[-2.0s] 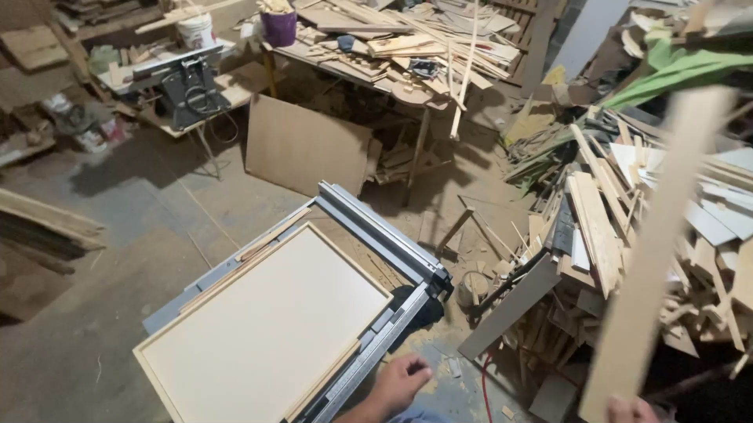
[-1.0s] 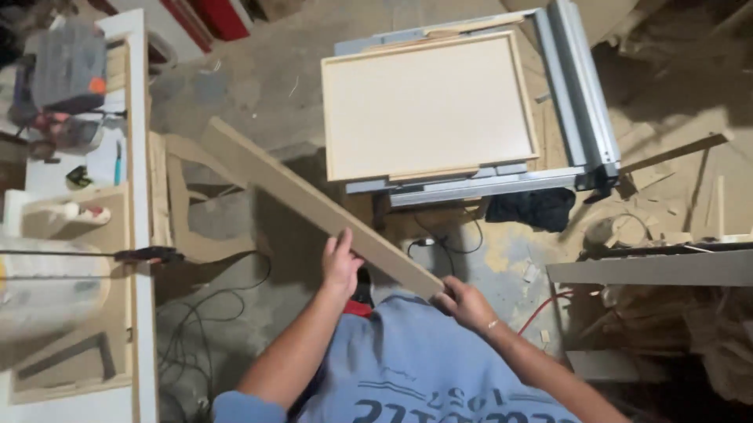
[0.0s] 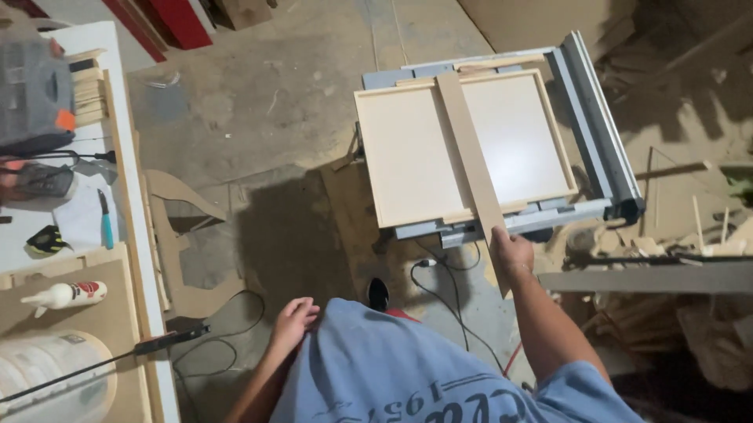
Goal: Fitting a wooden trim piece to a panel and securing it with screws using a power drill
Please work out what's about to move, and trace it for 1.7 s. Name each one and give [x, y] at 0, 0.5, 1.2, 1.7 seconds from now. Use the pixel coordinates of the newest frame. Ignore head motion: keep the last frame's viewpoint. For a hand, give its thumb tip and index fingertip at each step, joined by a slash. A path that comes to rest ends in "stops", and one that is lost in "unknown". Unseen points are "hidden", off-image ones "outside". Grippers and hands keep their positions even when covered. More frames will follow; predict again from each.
left hand: [308, 301]/[312, 301] [323, 290]/[323, 287] [320, 278]/[320, 278] [304, 231]/[306, 237]
right hand: [496, 230]/[499, 251] [496, 217]/[502, 223] [500, 223]/[495, 227] [503, 231]/[502, 235]

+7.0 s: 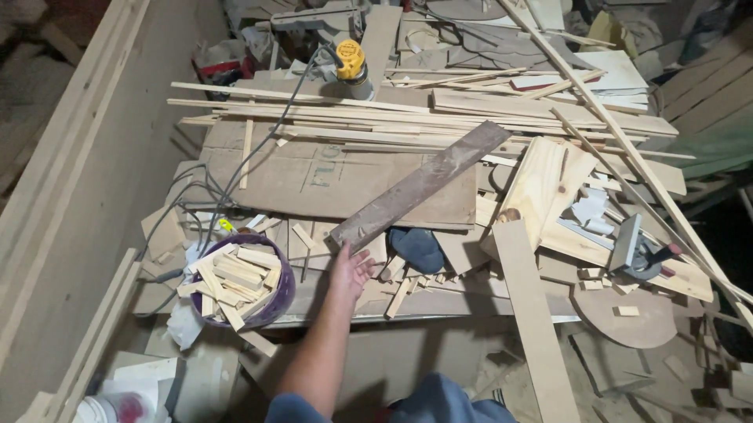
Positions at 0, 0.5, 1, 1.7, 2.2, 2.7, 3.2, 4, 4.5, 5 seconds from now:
long tan MDF trim strip: hidden hidden [565, 384] [582, 412] [587, 420] [588, 416] [598, 413] [569, 395] outside outside
dark brown plank: [420, 186] [383, 178] [427, 177] [427, 177] [427, 177] [427, 177] [427, 177] [427, 177] [427, 177] hidden
bunch of knotty pine boards: [541, 194] [541, 194] [541, 194] [545, 197] [543, 166] [514, 158] [405, 165] [389, 174] stops
left hand: [344, 238]/[364, 251] [283, 205]/[289, 212] [439, 231]/[440, 238] [514, 235]/[502, 242] [511, 165]/[501, 171] [472, 157]/[465, 161] [335, 178]/[328, 191] [459, 258]/[453, 252] [438, 246]/[430, 240] [448, 269]/[443, 264]

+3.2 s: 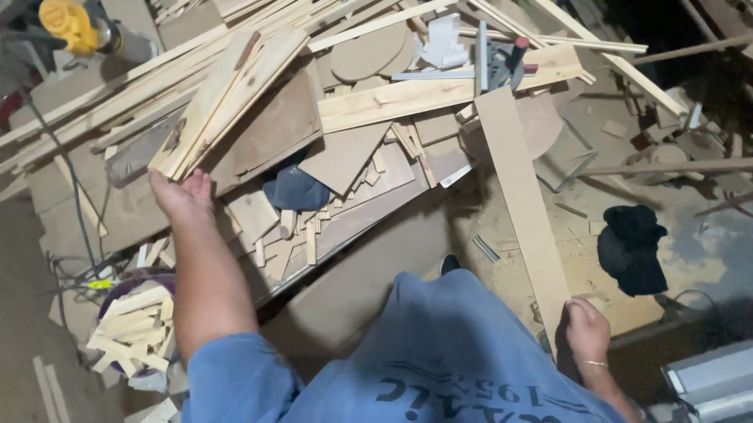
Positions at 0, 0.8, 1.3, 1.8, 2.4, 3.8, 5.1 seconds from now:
long tan MDF trim strip: [528, 223] [500, 224] [507, 252] [570, 351] outside outside outside
bunch of knotty pine boards: [229, 103] [221, 123] [221, 123] [221, 123] hidden hidden hidden
left hand: [149, 172]/[171, 181] [328, 172]/[318, 170] [306, 170]/[293, 170] [325, 189]/[314, 188] [402, 371]/[408, 367] outside outside
right hand: [573, 306]/[562, 302] [552, 309]/[547, 308] [539, 344]/[535, 342] outside outside outside outside

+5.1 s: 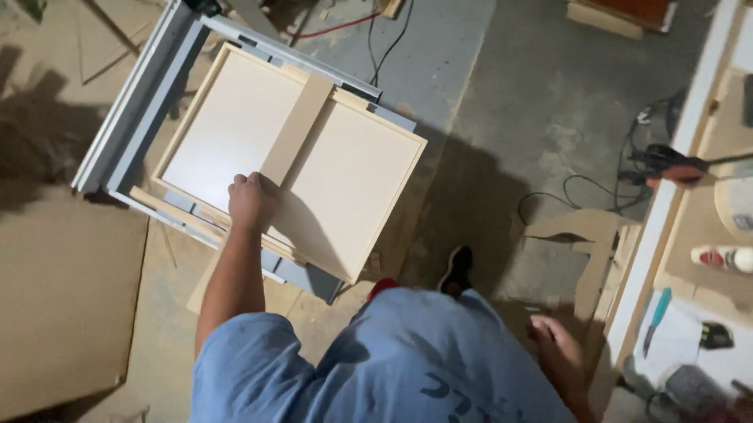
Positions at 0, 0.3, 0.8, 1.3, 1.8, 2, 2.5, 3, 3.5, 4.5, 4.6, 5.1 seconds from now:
long tan MDF trim strip: [272, 176] [265, 188] [271, 157] [274, 118] [269, 130] stops
left hand: [273, 193]/[260, 182] [295, 172]/[268, 157] [341, 100]/[316, 84] [362, 62]/[325, 58] [367, 82]/[346, 87] [368, 80]/[350, 86] [367, 71]/[360, 78] [361, 69]/[355, 85] [353, 66]/[350, 81] [350, 68]/[352, 82] [349, 68]/[353, 82] [369, 77]/[365, 98]
right hand: [538, 322]/[530, 319] [543, 193]/[539, 195] [549, 105]/[549, 112] outside outside outside [300, 30]/[300, 38] [294, 45]/[289, 53] [308, 74]/[296, 94] [331, 92]/[298, 117] [332, 92]/[300, 118] [277, 65]/[261, 71]

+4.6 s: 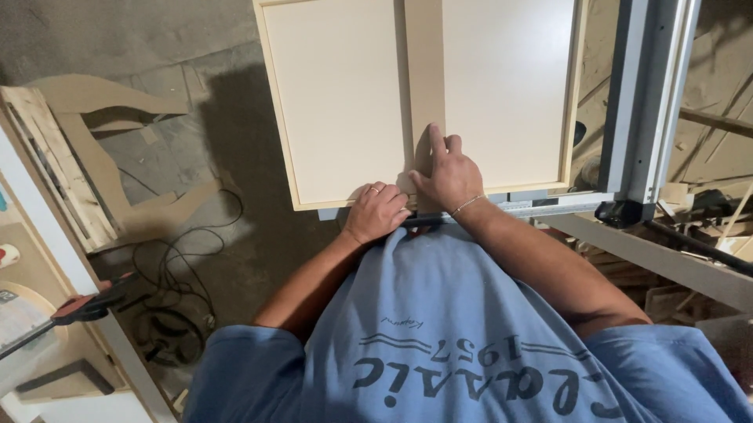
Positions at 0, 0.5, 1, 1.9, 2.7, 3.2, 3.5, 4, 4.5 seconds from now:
left hand: [412, 210]/[403, 200] [388, 214]/[379, 190] [382, 234]/[374, 223] [383, 222]/[374, 209] [427, 211]/[430, 198] [426, 208]/[430, 197] [423, 210]/[427, 199] [400, 231]/[388, 224] [334, 223]/[330, 222]
right hand: [413, 176]/[434, 127] [495, 169]/[509, 152] [497, 209]/[497, 202] [486, 201]/[490, 196] [445, 210]/[444, 197] [443, 212]/[441, 201] [440, 215]/[440, 204] [433, 233]/[426, 207] [413, 219]/[415, 201]

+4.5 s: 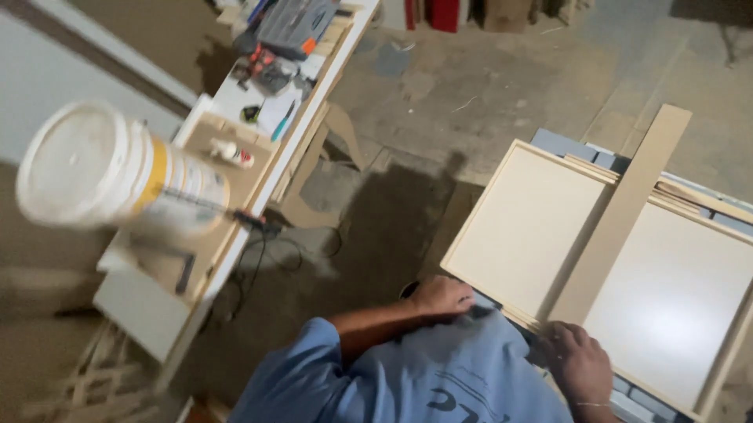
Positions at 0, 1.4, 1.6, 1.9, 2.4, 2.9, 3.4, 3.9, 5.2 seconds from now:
clear-lidded screw organizer box with orange latches: [294, 24] [294, 24] [294, 24] [297, 12] outside outside outside outside [291, 8]
left hand: [471, 300]/[465, 298] [317, 41]/[307, 22] [309, 26]/[306, 19] [310, 24]/[304, 15] outside outside outside outside [288, 12]/[295, 13]

